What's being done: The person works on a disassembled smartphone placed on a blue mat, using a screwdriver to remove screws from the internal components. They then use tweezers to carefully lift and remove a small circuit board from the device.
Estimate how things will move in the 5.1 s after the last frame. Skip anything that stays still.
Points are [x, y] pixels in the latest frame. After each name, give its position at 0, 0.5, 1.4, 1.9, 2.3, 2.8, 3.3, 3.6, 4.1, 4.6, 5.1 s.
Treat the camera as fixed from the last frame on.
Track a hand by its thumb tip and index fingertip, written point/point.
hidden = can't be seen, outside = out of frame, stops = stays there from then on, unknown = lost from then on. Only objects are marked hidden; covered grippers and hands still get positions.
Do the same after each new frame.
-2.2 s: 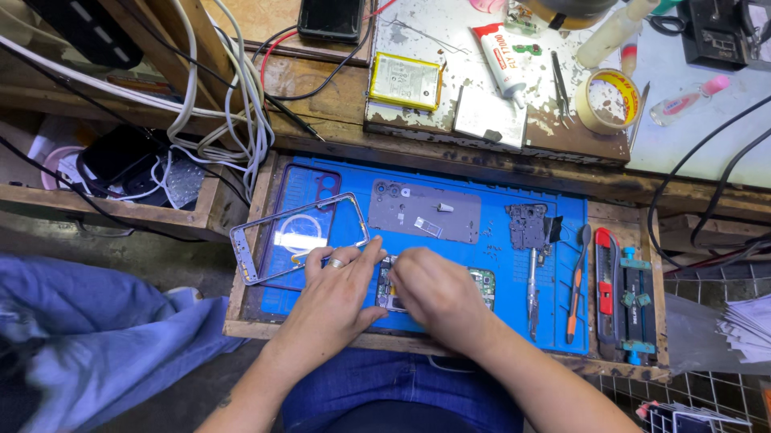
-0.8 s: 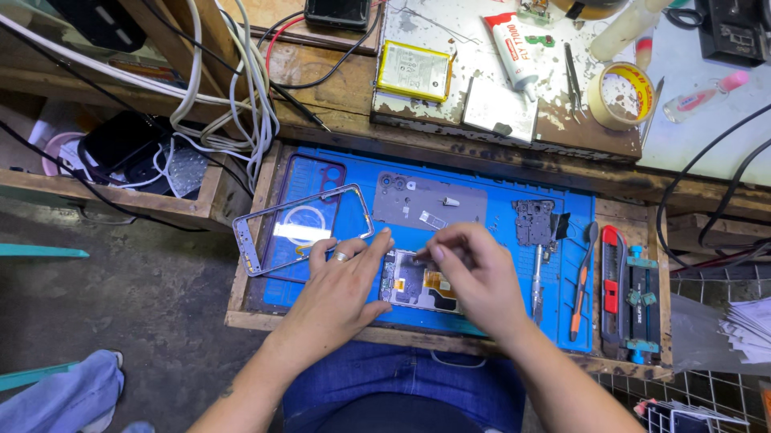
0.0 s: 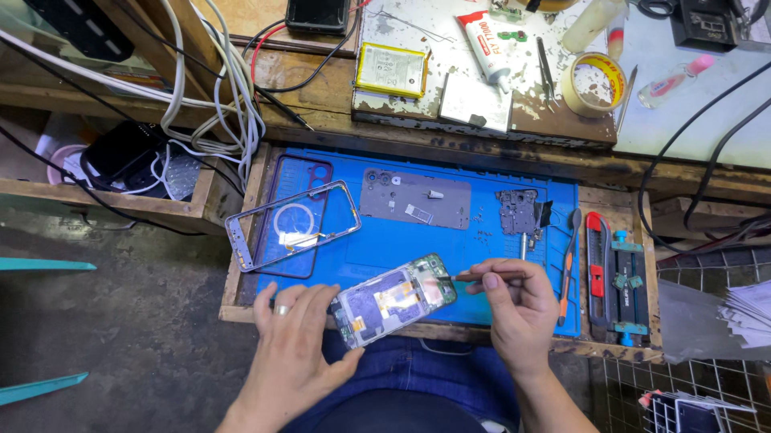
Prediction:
opened smartphone with exposed circuit boards: [394, 301] [431, 295] [453, 298] stops
thin blade pry tool with brown handle: [479, 277] [512, 283] [508, 384] [471, 388] [459, 380] stops
left hand: [358, 353]/[333, 287] [418, 382]/[402, 327] [441, 368]/[440, 339] [448, 370]/[441, 338] [445, 366]/[439, 339] [446, 368]/[439, 339] [435, 372]/[441, 334] [438, 375]/[450, 334] [455, 381]/[463, 353] [459, 371]/[461, 352] [455, 362]/[457, 349]
right hand: [489, 277]/[492, 268] [526, 285]/[530, 276] [498, 383]/[512, 376] [469, 399]/[474, 391] [453, 391]/[452, 386] stops

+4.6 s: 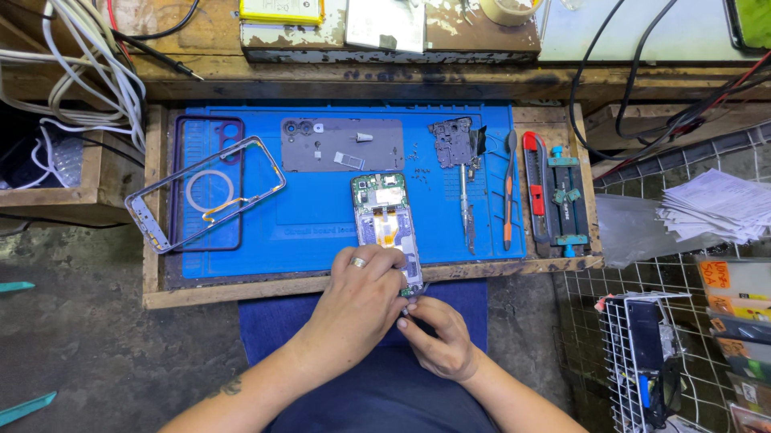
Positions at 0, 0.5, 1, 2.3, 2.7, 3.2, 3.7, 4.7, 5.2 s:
thin blade pry tool with brown handle: [406, 312] [405, 312] [460, 318] [447, 295] [445, 295] [462, 302] [398, 321] [387, 312] [386, 311]
left hand: [403, 304]/[402, 286] [400, 298]/[399, 284] [402, 297]/[398, 284] [404, 302]/[399, 283] [403, 301]/[399, 281] [367, 310]/[364, 274] stops
right hand: [408, 326]/[399, 319] [410, 327]/[402, 319] [450, 322]/[442, 306] [455, 294]/[439, 286] [453, 296]/[439, 286] [457, 305]/[447, 293] [403, 333]/[396, 321] [387, 326]/[376, 319] [386, 323]/[374, 316]

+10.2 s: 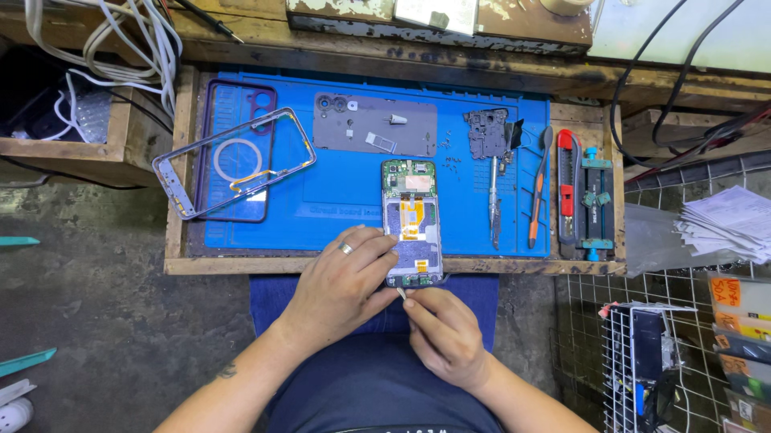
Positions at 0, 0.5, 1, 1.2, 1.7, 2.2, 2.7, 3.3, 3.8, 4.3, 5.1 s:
thin blade pry tool with brown handle: [405, 298] [403, 303] [423, 301] [419, 301] [414, 303] [404, 298] [402, 298] [402, 292] [400, 291] stops
left hand: [393, 297]/[393, 257] [395, 296]/[393, 257] [404, 293]/[396, 256] [403, 291]/[395, 256] [395, 293]/[395, 255] [391, 295]/[393, 256] [391, 297]/[393, 258] [392, 294]/[396, 255] [392, 292]/[397, 255] [384, 293]/[385, 258] [376, 282]/[381, 256]
right hand: [414, 316]/[408, 300] [411, 322]/[406, 308] [430, 318]/[431, 305] [425, 322]/[424, 307] [419, 321]/[418, 309] [411, 318]/[407, 301] [408, 309]/[401, 303] [403, 302]/[400, 299] [397, 299]/[395, 298] stops

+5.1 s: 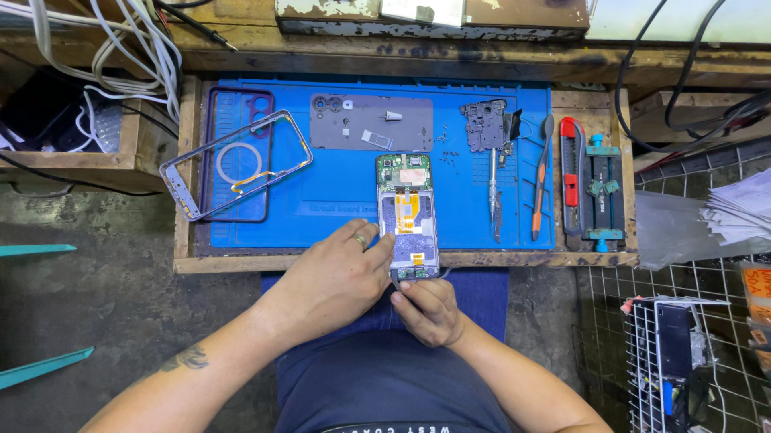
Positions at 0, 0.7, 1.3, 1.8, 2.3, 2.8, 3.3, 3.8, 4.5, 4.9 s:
opened smartphone with exposed circuit boards: [407, 218] [407, 216] [409, 215] [408, 215] [405, 218] [406, 214] [411, 227] [411, 238] [403, 239] [404, 239]
thin blade pry tool with brown handle: [398, 286] [398, 286] [399, 286] [401, 286] [415, 297] [432, 310] [492, 304] [517, 298] [496, 309] [489, 319]
left hand: [373, 278]/[378, 252] [375, 288]/[377, 255] [375, 288]/[382, 248] [379, 292]/[381, 260] [380, 288]/[378, 259] [384, 288]/[388, 256] [417, 306]/[417, 279] [430, 303]/[430, 282] [453, 287]/[441, 278] [452, 286]/[444, 276]
right hand: [399, 297]/[395, 295] [398, 296]/[395, 294] [404, 304]/[402, 294] [404, 301]/[400, 294] [399, 298]/[394, 293] [424, 314]/[424, 293] [478, 308]/[477, 281] [498, 298]/[500, 276] [480, 305]/[477, 292] [472, 306]/[474, 295]

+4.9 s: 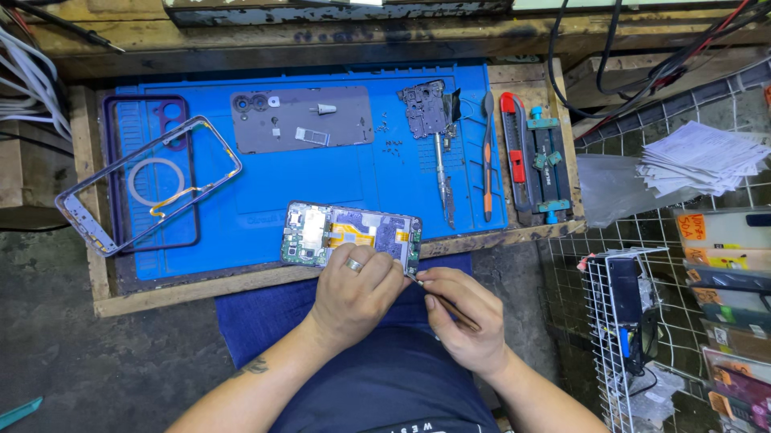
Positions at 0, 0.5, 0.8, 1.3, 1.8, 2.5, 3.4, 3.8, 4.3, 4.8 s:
thin blade pry tool with brown handle: [448, 306] [414, 277] [443, 313] [446, 305] [452, 292] [456, 283] [441, 309] [412, 281] [410, 278] [432, 310]
right hand: [431, 295]/[430, 284] [418, 297]/[417, 285] [422, 293]/[420, 280] [429, 295]/[428, 280] [432, 285]/[426, 275] [437, 281]/[426, 274] [420, 290]/[421, 280] [412, 290]/[413, 282] [412, 292]/[411, 280] [418, 292]/[420, 283]

